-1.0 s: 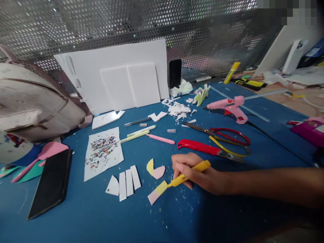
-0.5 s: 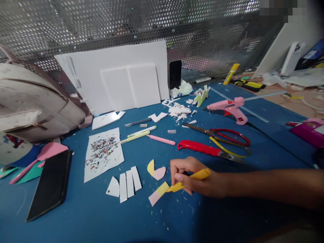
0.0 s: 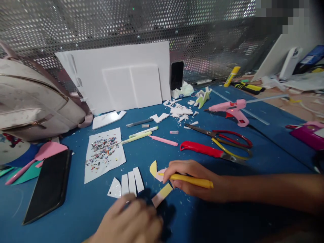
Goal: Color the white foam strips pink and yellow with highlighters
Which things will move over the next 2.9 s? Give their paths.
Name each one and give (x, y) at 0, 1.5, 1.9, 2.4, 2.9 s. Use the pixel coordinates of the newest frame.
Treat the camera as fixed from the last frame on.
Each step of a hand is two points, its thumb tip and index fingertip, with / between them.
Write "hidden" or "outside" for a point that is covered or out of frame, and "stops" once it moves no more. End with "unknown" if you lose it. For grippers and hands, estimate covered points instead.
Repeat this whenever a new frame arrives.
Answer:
yellow highlighter: (186, 180) (200, 172) (194, 188) (200, 194) (205, 192)
right hand: (175, 184)/(166, 184) (186, 164)/(184, 183) (181, 187)/(173, 194) (186, 195)/(177, 202) (190, 191)/(180, 197)

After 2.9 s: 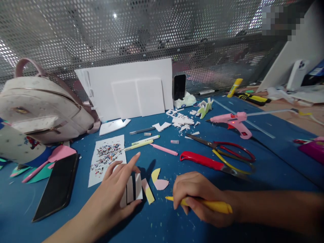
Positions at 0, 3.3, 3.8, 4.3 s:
yellow highlighter: (199, 204) (192, 196) (191, 194) (193, 192)
white foam strip: (139, 187) hidden hidden (164, 203)
right hand: (186, 202)/(175, 207) (173, 200)/(184, 199) (172, 193)/(183, 196) (172, 193)/(183, 196)

